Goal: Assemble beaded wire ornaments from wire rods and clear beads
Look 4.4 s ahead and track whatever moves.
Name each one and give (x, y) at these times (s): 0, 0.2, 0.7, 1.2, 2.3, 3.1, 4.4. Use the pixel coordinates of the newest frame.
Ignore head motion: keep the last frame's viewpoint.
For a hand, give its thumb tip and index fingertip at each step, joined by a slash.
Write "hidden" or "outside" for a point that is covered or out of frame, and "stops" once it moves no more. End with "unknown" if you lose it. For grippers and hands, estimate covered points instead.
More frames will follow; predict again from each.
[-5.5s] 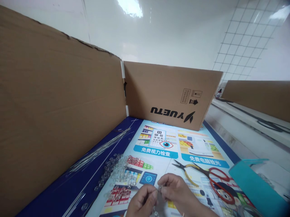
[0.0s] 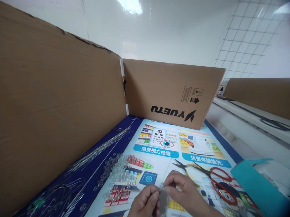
wire strung with clear beads: (162, 196) (162, 197) (164, 205) outside (166, 214) outside (160, 197)
left hand: (159, 191)/(160, 197) (159, 191)/(160, 197) (160, 193)/(161, 198) (161, 193)/(163, 198) (162, 194)/(166, 201) (161, 193)/(163, 206) (147, 177)/(163, 183)
right hand: (166, 189)/(165, 190) (167, 191)/(165, 191) (167, 193)/(164, 193) (164, 197)/(161, 198) (173, 177)/(172, 182) (169, 186)/(166, 188) (177, 178)/(177, 189)

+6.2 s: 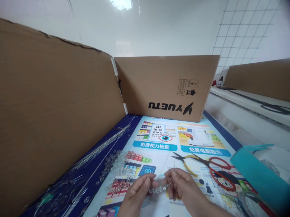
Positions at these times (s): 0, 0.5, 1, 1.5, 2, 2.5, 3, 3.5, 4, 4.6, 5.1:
wire strung with clear beads: (158, 190) (160, 190) (157, 196) (156, 192) (158, 194) (157, 197) (156, 195) (156, 199) (154, 199) (157, 202) (159, 205)
left hand: (150, 178)/(154, 176) (146, 176)/(152, 176) (147, 175)/(154, 177) (144, 174)/(148, 171) (147, 174)/(151, 174) (149, 175)/(153, 175) (146, 174)/(149, 177) (152, 180)/(155, 181) (150, 179)/(149, 184) (156, 187)/(155, 191) (158, 187)/(159, 189)
right hand: (173, 170)/(166, 176) (173, 171)/(166, 176) (171, 173)/(163, 181) (172, 171)/(165, 179) (172, 172)/(165, 180) (176, 167)/(168, 169) (175, 170)/(173, 176) (168, 185)/(160, 186) (165, 186)/(164, 189) (161, 192)/(161, 197) (160, 193)/(162, 197)

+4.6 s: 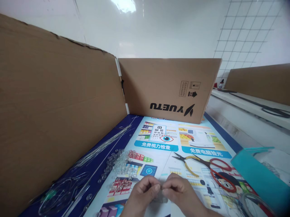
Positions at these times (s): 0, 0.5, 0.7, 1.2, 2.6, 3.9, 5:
wire strung with clear beads: (160, 200) (161, 203) (161, 203) outside (161, 211) (162, 209) (161, 206)
yellow-handled pliers: (184, 159) (184, 159) (184, 159) (184, 159) (184, 159) (183, 161) (175, 185)
left hand: (159, 185)/(158, 189) (161, 185)/(161, 187) (162, 185)/(162, 188) (161, 184)/(159, 192) (159, 184)/(162, 199) (157, 180)/(156, 199) (154, 179)/(156, 198)
right hand: (163, 190)/(163, 195) (162, 191)/(164, 196) (162, 191)/(164, 196) (160, 194)/(161, 203) (165, 190)/(167, 189) (187, 164)/(181, 161) (176, 197)/(173, 192)

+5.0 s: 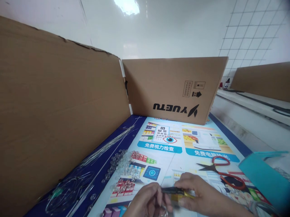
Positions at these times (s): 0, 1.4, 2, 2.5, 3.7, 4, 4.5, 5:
wire strung with clear beads: (164, 212) (165, 215) (164, 216) outside hidden hidden hidden hidden
yellow-handled pliers: (179, 191) (179, 192) (181, 194) (184, 202) outside (185, 205) (182, 209) (178, 203)
left hand: (157, 183)/(159, 203) (158, 185)/(160, 208) (161, 188)/(162, 214) (165, 200)/outside outside (164, 200)/outside (164, 196)/outside (159, 188)/outside
right hand: (181, 203)/(177, 198) (180, 204)/(180, 199) (181, 206)/(183, 203) (189, 216)/(184, 212) outside outside/(184, 215) outside (179, 213)/(180, 211)

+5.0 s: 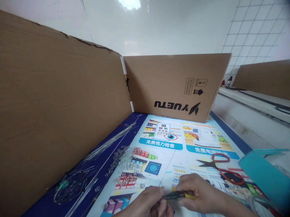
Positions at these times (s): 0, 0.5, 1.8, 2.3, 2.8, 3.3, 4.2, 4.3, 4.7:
wire strung with clear beads: hidden (163, 213) (161, 201) (163, 198) (163, 202) (162, 201) (166, 206) stops
yellow-handled pliers: (179, 195) (177, 189) (177, 183) (178, 181) (178, 180) (177, 185) (176, 182) stops
left hand: (161, 181)/outside (158, 176)/(159, 208) (156, 172)/(157, 187) (160, 175)/(165, 185) (161, 176)/(156, 180) (163, 178)/(159, 185) stops
right hand: (180, 205)/(180, 202) (180, 195)/(179, 191) (180, 189)/(180, 186) (181, 185)/(179, 182) (181, 185)/(181, 183) (180, 190)/(181, 188) (181, 185)/(182, 183) (181, 184)/(182, 182) (184, 183)/(180, 179)

